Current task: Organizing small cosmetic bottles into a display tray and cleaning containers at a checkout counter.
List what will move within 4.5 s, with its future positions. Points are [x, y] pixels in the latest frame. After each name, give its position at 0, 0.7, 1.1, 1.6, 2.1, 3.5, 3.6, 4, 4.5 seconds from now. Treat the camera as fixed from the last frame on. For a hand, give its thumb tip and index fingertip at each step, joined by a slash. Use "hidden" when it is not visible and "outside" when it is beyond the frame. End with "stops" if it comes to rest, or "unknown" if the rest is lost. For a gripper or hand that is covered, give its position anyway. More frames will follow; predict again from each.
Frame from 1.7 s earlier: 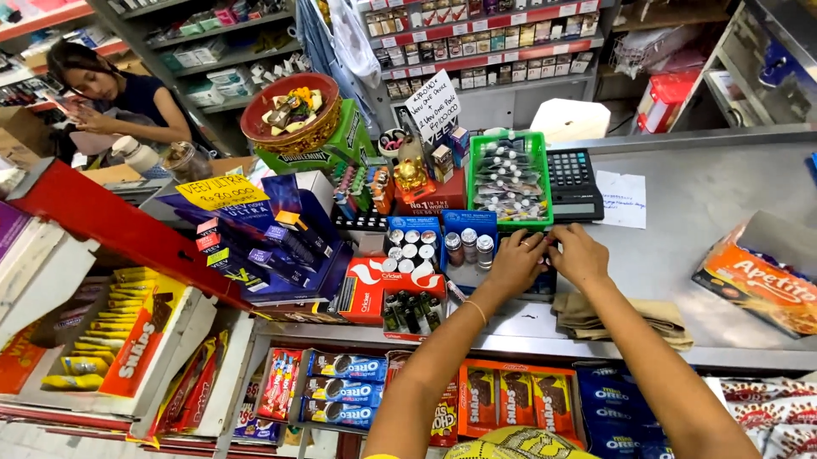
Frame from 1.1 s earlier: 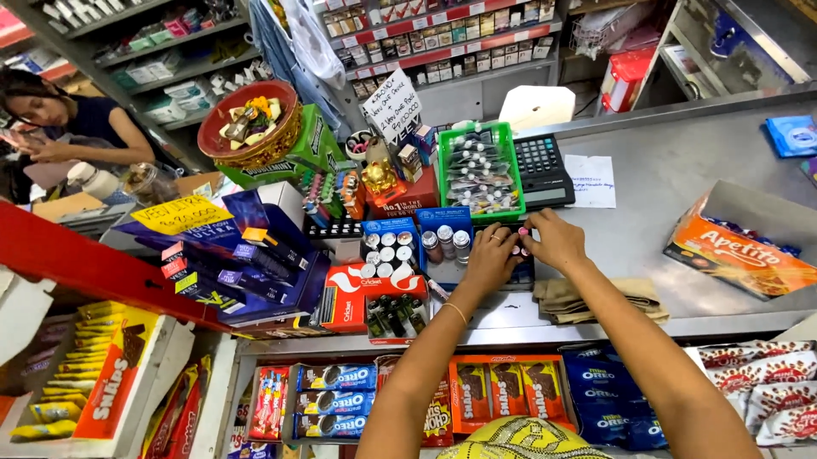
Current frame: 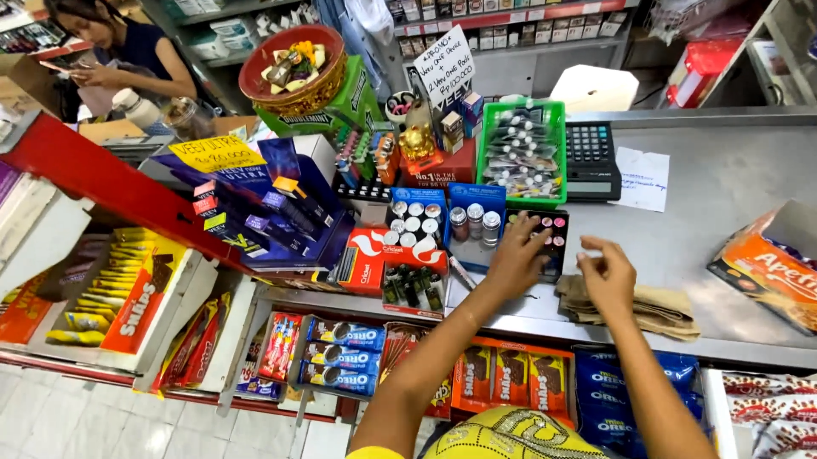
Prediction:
slim white tube with black cap: [462, 273] [471, 278] [483, 295] [544, 234] [598, 266] [570, 240] stops
beige cleaning cloth: [638, 309] [638, 309] [638, 309] [625, 297] [644, 274] [644, 274] [644, 274] [616, 292] [601, 300]
left hand: [544, 259]/[548, 231] [465, 312]/[468, 310] [501, 295]/[497, 281] [547, 235]/[537, 218] [547, 269]/[545, 259] [548, 278]/[548, 264] [545, 281]/[546, 264] [536, 289]/[539, 277] [534, 288]/[538, 281]
right hand: [581, 259]/[579, 244] [479, 305]/[484, 289] [513, 327]/[509, 317] [635, 310]/[645, 296] [626, 279]/[639, 266] [563, 239]/[565, 220] [563, 239]/[574, 213] [602, 331]/[608, 285] [625, 325]/[614, 307]

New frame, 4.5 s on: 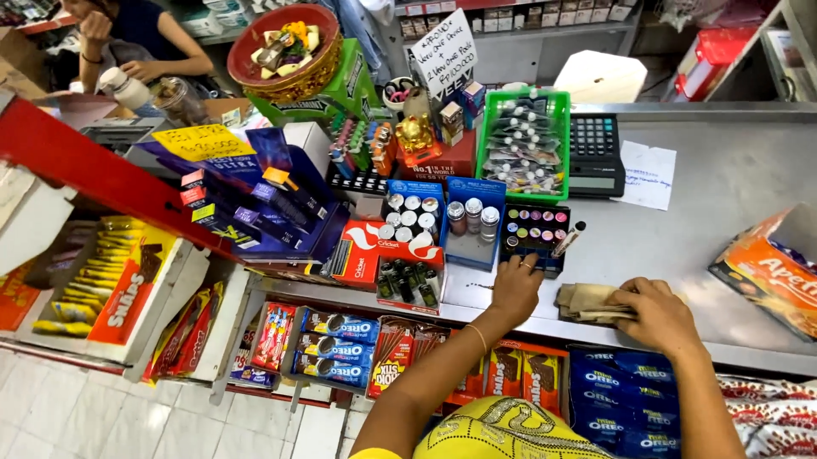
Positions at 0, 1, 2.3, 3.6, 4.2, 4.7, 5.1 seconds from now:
beige cleaning cloth: [600, 303] [710, 360] [566, 352] [664, 375] [653, 397] [625, 386] [552, 335]
small clear bottle with silver cap: [489, 222] [490, 215] [518, 316] [571, 303] [551, 279] stops
small pinkish bottle with silver cap: [472, 214] [472, 214] [472, 214] [472, 214] [480, 217] [488, 220] [515, 295]
left hand: [531, 283]/[536, 277] [492, 233]/[483, 203] [499, 295]/[493, 278] [575, 315]/[564, 279] [493, 213]/[494, 209] [505, 225]/[495, 205] [506, 293]/[494, 264]
right hand: [622, 324]/[612, 305] [735, 365]/[695, 308] [572, 363]/[563, 323] [631, 358]/[649, 325] [639, 385]/[676, 358] [613, 381]/[648, 353] [555, 350]/[577, 324]

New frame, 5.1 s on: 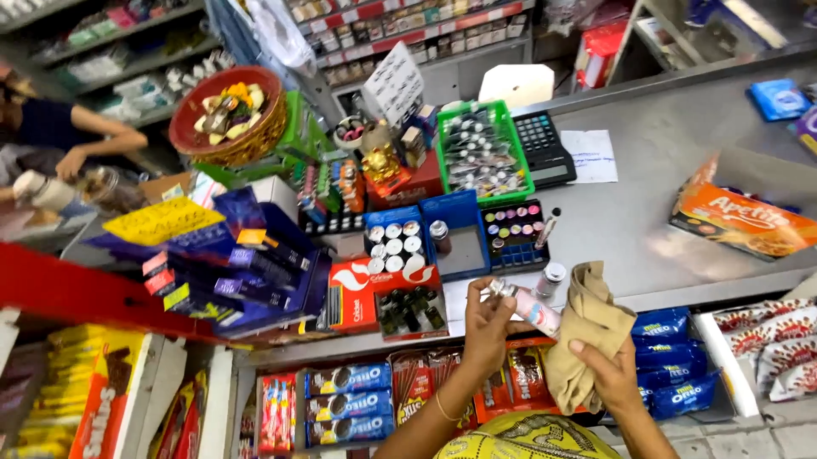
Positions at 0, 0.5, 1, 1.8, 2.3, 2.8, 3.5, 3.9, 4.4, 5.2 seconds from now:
beige cleaning cloth: [587, 334] [685, 347] [680, 361] [684, 364] [670, 367] [649, 355] [556, 302] [608, 320] [605, 319] [663, 294]
small pinkish bottle with silver cap: [526, 306] [509, 287] [537, 284] [518, 284] stops
small brownish bottle with silver cap: [440, 237] [440, 237] [440, 237] [463, 238] [468, 242] [473, 246] [518, 294] [472, 288] [495, 301] [494, 295]
left hand: [517, 306]/[496, 281] [531, 301]/[514, 267] [545, 293]/[538, 265] [456, 236]/[460, 227] [460, 253]/[463, 252] [473, 280]/[474, 256] [506, 301]/[516, 288] [482, 292]/[468, 277] [509, 311]/[491, 284] [458, 298]/[457, 275]
right hand: [576, 350]/[588, 318] [662, 361]/[691, 329] [659, 378]/[684, 341] [655, 381]/[696, 361] [641, 381]/[678, 358] [638, 362]/[655, 352] [535, 317]/[543, 286] [597, 330]/[605, 303] [593, 332]/[601, 306] [659, 289]/[680, 259]

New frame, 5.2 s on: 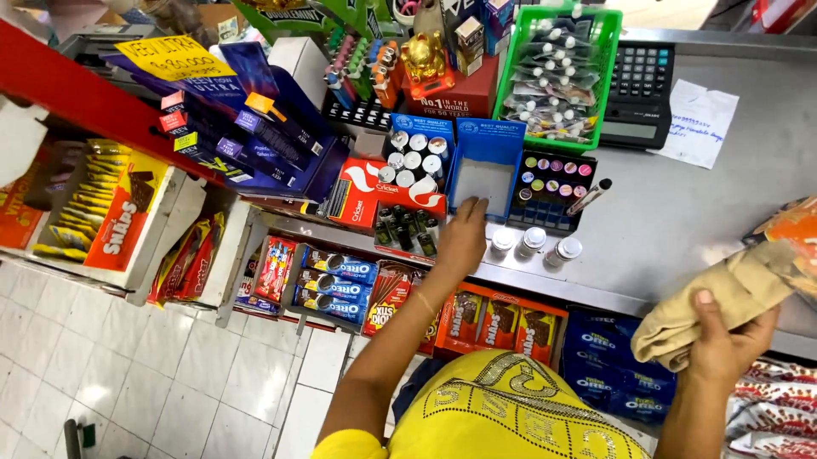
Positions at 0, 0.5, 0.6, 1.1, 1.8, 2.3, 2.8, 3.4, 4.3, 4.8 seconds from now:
beige cleaning cloth: [709, 302] [692, 283] [688, 274] [711, 276] stops
blue cardboard display box: [485, 172] [487, 153] [490, 147] [678, 245] outside outside outside outside [381, 373] [322, 425]
left hand: [476, 225]/[484, 201] [476, 212]/[482, 203] [476, 212]/[482, 202] [521, 294]/[552, 288] [649, 421]/[649, 422] [643, 445]/[629, 452] [562, 389]/[563, 391] [519, 397]/[516, 403] [268, 386]/[276, 386] [288, 374]/[303, 383]
right hand: [707, 296]/[758, 274] [676, 284]/[711, 269] [671, 278]/[703, 258] [740, 307]/[777, 249] outside outside [705, 458]/outside outside [439, 363]/[430, 363] [407, 378]/[404, 355]

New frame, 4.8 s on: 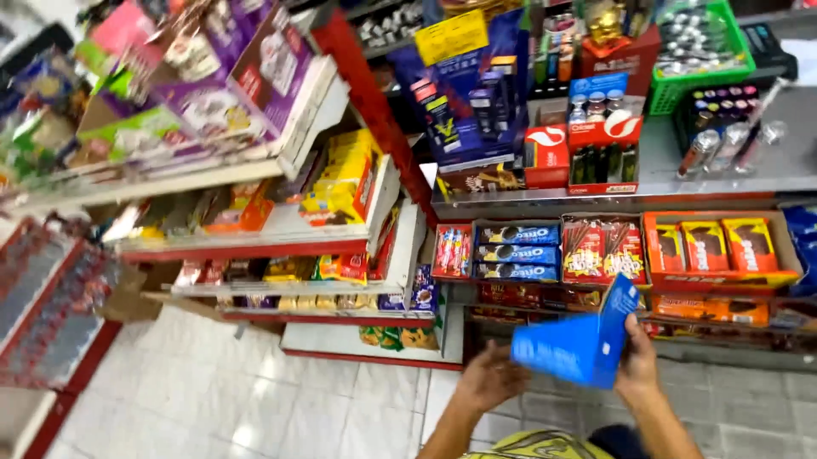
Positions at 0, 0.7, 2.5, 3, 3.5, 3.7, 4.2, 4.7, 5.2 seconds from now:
beige cleaning cloth: outside outside outside [701, 383] [616, 449] outside [661, 435] outside [699, 414]
blue cardboard display box: [581, 342] [702, 196] [641, 222] [565, 357] [517, 437] [577, 445] [614, 454] outside [594, 408]
left hand: [495, 336]/[511, 347] [647, 218]/[636, 197] [606, 243]/[583, 198] [533, 379]/[502, 335] outside/[456, 420] outside/[503, 426] outside/[546, 438] outside/[536, 425] [559, 451]/[528, 366]
right hand: [630, 316]/[610, 306] [783, 148]/[754, 122] outside [627, 395]/[586, 400] [609, 441]/[568, 441] [602, 447]/[589, 449] [602, 421]/[575, 409] outside [705, 399]/[622, 392]

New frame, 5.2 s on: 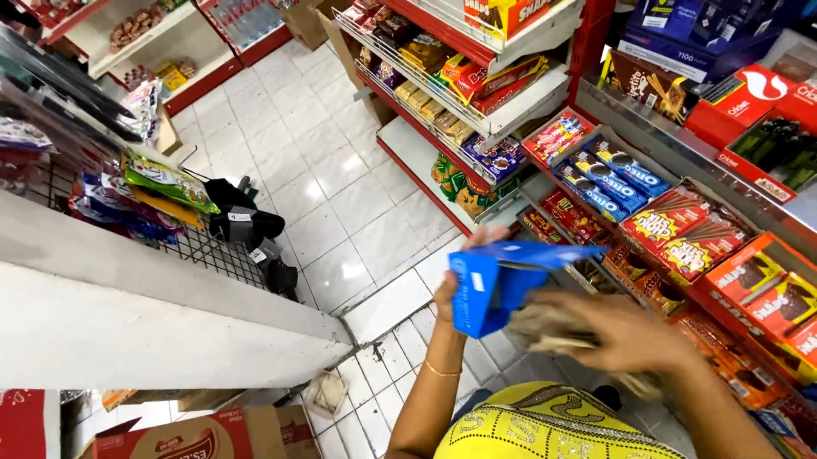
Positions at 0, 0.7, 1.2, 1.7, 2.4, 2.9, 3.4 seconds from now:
beige cleaning cloth: [562, 329] [529, 339] [599, 306] [573, 344] [674, 309] outside outside
blue cardboard display box: [500, 283] [515, 250] [476, 215] [525, 273] [630, 225] outside outside
left hand: [450, 278]/[484, 228] [502, 248]/[511, 198] [425, 226]/[462, 204] [511, 277]/[502, 250] [583, 216]/[597, 203] outside outside
right hand: [591, 356]/[536, 304] [556, 353]/[518, 334] [594, 295]/[574, 266] [537, 309]/[534, 280] [664, 302]/[655, 245] outside outside

